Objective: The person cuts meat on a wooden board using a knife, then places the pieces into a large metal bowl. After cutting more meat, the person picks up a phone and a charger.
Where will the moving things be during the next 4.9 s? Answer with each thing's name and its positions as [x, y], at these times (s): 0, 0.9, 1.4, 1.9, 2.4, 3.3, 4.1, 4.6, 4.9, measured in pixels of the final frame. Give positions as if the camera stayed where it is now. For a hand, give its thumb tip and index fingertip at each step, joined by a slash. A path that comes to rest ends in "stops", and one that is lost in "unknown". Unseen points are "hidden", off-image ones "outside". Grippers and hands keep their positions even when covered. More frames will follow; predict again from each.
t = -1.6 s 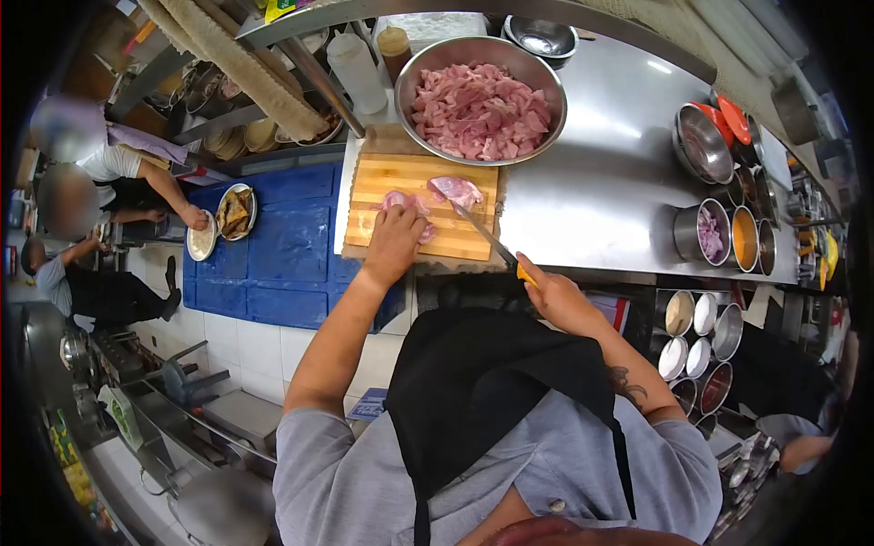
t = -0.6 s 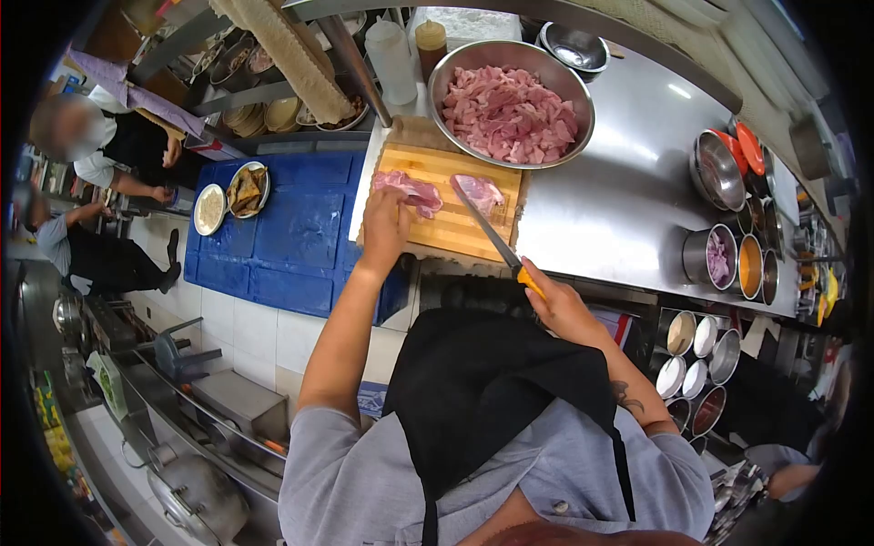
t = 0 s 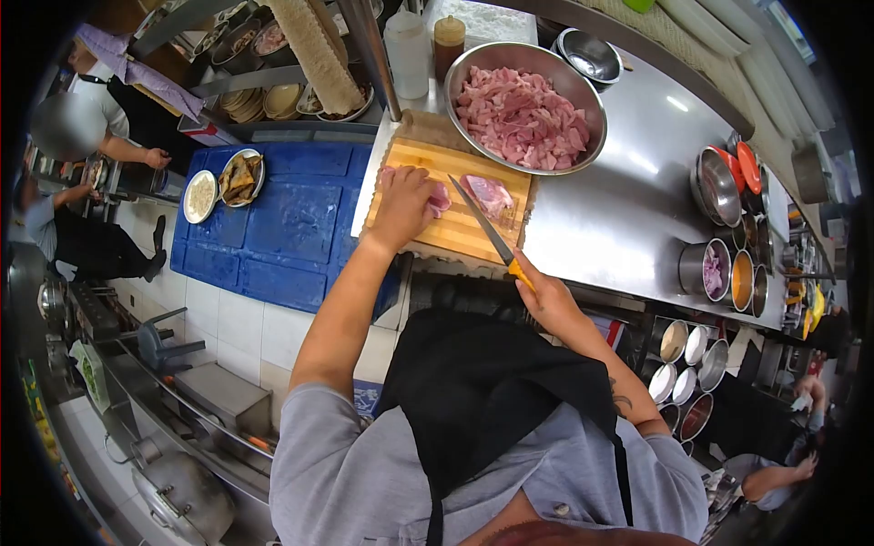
knife with yellow handle: [503, 250] [511, 248] [530, 241] [524, 245] [492, 250] [510, 252] [451, 216] [498, 254] [477, 247]
piece of raw pink meat: [421, 192] [433, 188] [408, 164] [437, 193] [427, 184] [424, 185] stops
left hand: [428, 201]/[435, 185] [416, 194]/[415, 174] [400, 151]/[410, 148] [436, 203]/[432, 178] [439, 202]/[439, 193] [426, 196]/[424, 184] [425, 194]/[423, 184] [418, 196]/[415, 182] [417, 197]/[414, 182]
right hand: [519, 284]/[518, 249] [527, 286]/[526, 250] [541, 280]/[546, 244] [540, 284]/[543, 246] [510, 286]/[506, 251] [527, 297]/[528, 257] [469, 255]/[465, 218] [522, 293]/[516, 255] [496, 285]/[493, 245]

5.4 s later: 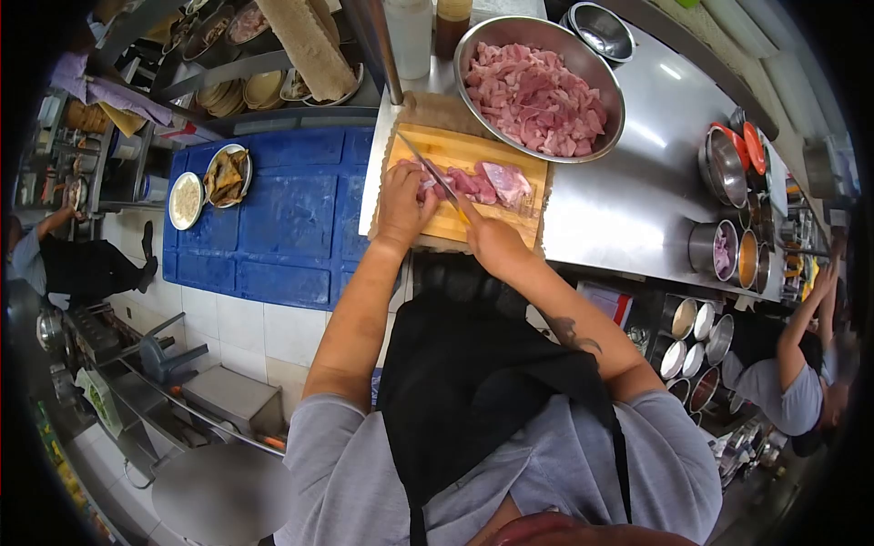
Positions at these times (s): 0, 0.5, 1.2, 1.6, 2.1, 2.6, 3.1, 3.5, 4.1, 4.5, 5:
knife with yellow handle: [451, 195] [502, 237] [450, 206] [457, 212] [515, 246] [482, 239] [473, 238] [465, 236] [450, 220] [491, 260] [483, 234]
left hand: [429, 189]/[426, 176] [414, 188]/[410, 173] [421, 187]/[415, 174] [422, 187]/[419, 175] [421, 195]/[417, 185] [416, 189]/[412, 176] [411, 198]/[411, 182] [409, 193]/[409, 181] [408, 193]/[407, 182] [405, 195]/[403, 182] [426, 192]/[420, 177]
right hand: [468, 232]/[464, 194] [521, 277]/[520, 235] [470, 244]/[465, 204] [474, 243]/[470, 205] [533, 287]/[531, 248] [502, 277]/[498, 237] [494, 277]/[489, 237] [487, 271]/[482, 232] [471, 255]/[465, 218] [520, 303]/[509, 261] [508, 268]/[500, 230]

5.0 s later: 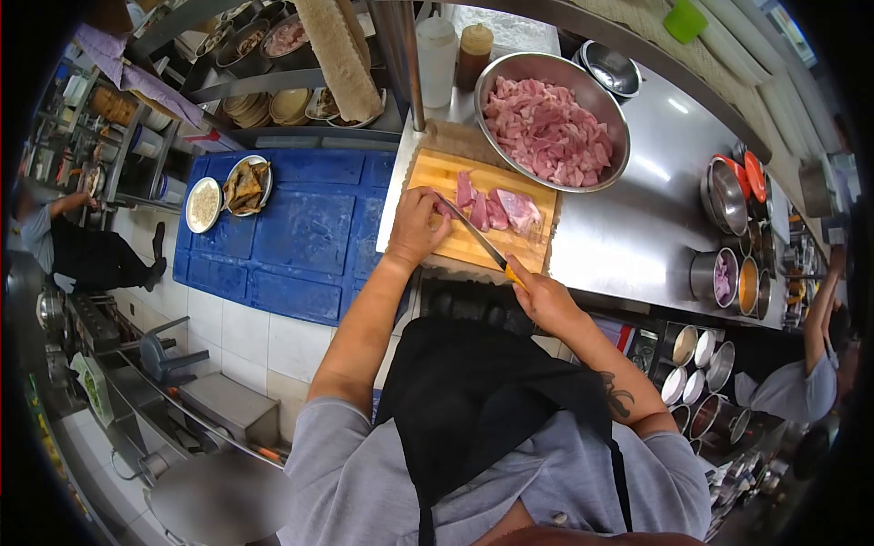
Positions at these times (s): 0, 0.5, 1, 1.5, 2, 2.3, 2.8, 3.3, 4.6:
knife with yellow handle: [494, 255] [465, 225] [485, 252] [503, 271] [500, 267] [523, 290] [512, 275] [480, 247] [495, 260]
piece of raw pink meat: [442, 206] [439, 203] [445, 209] [454, 220] [451, 214] [452, 216] [441, 220] [440, 217] [427, 223]
left hand: [443, 214]/[439, 200] [441, 211]/[437, 200] [439, 210]/[438, 201] [455, 228]/[455, 219] [451, 223]/[450, 216] [440, 225]/[441, 215] [442, 242]/[443, 228] [447, 235]/[450, 226] [430, 218]/[425, 206]
right hand: [517, 289]/[511, 252] [487, 261]/[482, 224] [503, 282]/[497, 248] [523, 308]/[520, 272] [516, 299]/[513, 265] [548, 328]/[542, 290] [530, 309]/[529, 272] [502, 281]/[497, 246] [513, 293]/[510, 255]

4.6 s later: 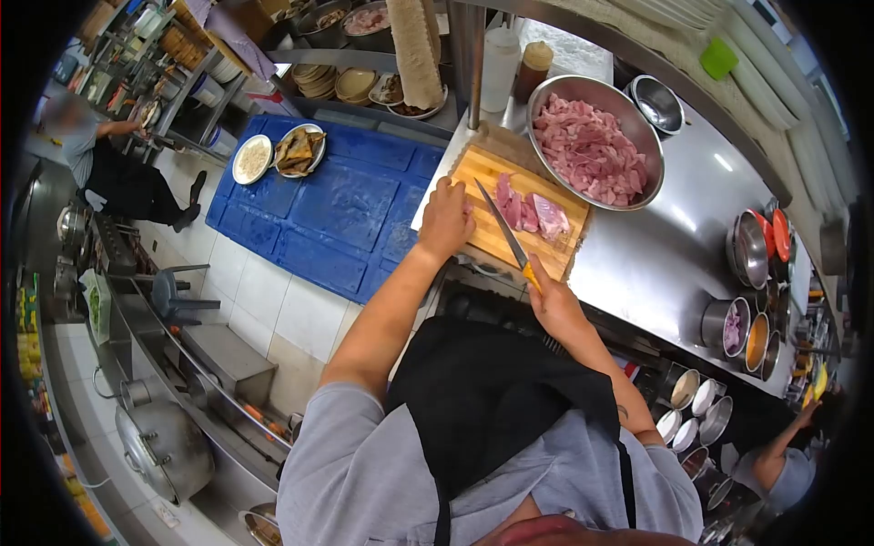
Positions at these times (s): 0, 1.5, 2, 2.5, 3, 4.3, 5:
knife with yellow handle: [519, 254] [568, 266] [514, 250] [528, 275] [504, 268] [575, 287] [525, 267]
piece of raw pink meat: [464, 207] [492, 184] [474, 199] [482, 200] [482, 200] [483, 199] [477, 210]
left hand: [467, 204]/[465, 192] [502, 177]/[503, 185] [453, 213]/[445, 214] [451, 198]/[447, 203] [440, 219]/[432, 223] [479, 195]/[467, 192] [470, 214]/[473, 204]
right hand: [530, 288]/[534, 251] [573, 309]/[584, 276] [530, 289]/[532, 250] [544, 310]/[542, 275] [522, 302]/[519, 269] [580, 330]/[591, 297] [538, 303]/[542, 268]

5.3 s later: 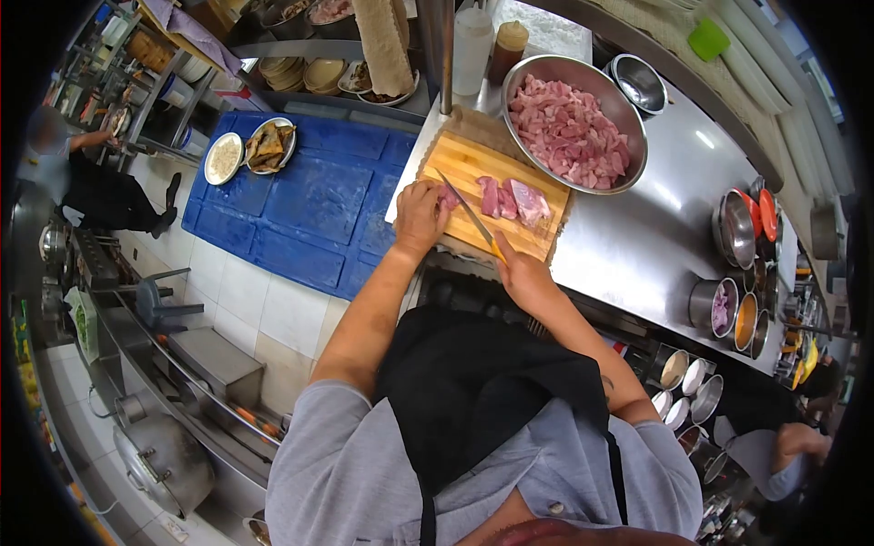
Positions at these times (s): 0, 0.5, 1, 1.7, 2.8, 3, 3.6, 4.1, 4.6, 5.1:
knife with yellow handle: [486, 233] [517, 264] [480, 237] [524, 255] [584, 270] [570, 258] [537, 266] [511, 257] [532, 263] [522, 267]
piece of raw pink meat: [448, 198] [446, 199] [440, 194] [465, 212] [498, 204] [479, 201] [474, 205] [468, 214] [467, 211] [467, 207]
left hand: [444, 203]/[444, 193] [438, 206]/[436, 192] [438, 206]/[438, 197] [472, 209]/[462, 194] [492, 201]/[487, 188] [483, 187]/[478, 196] [475, 198]/[464, 206] [470, 215]/[460, 219] [447, 183]/[448, 180] [450, 211]/[451, 203]
right hand: [500, 265]/[501, 232] [537, 300]/[535, 265] [498, 262]/[494, 229] [535, 293]/[538, 258] [583, 309]/[597, 280] [573, 300]/[585, 268] [549, 303]/[554, 272] [525, 290]/[526, 258] [548, 297]/[549, 263] [538, 299]/[541, 266]

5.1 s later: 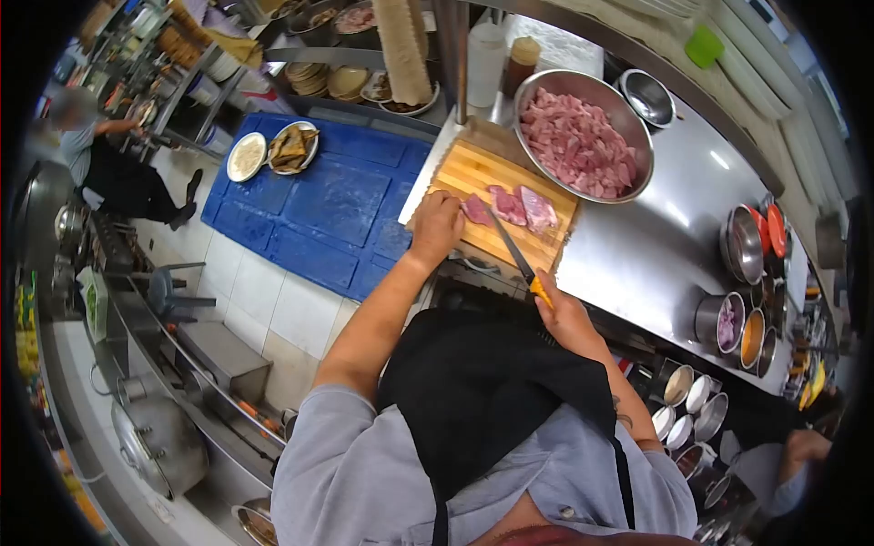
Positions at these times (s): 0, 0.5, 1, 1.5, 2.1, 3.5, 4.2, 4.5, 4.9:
knife with yellow handle: [526, 269] [517, 262] [518, 263] [522, 270] [502, 243] [513, 258] [535, 249] [529, 251] [547, 258]
piece of raw pink meat: [475, 209] [478, 207] [480, 207] [482, 216] [476, 205] hidden [481, 193] [484, 193] [498, 199]
left hand: [460, 214]/[461, 205] [475, 217]/[475, 206] [477, 218]/[478, 208] [476, 215]/[477, 208] [469, 220]/[471, 212] [450, 197]/[451, 195] [471, 174]/[479, 176] [476, 174]/[484, 177] [481, 189]/[482, 188]
right hand: [541, 301]/[544, 269] [530, 298]/[534, 264] [530, 297]/[534, 262] [538, 304]/[540, 273] [518, 277]/[519, 245] [529, 291]/[528, 260] [556, 278]/[540, 259] [547, 275]/[534, 257] [565, 286]/[553, 264]

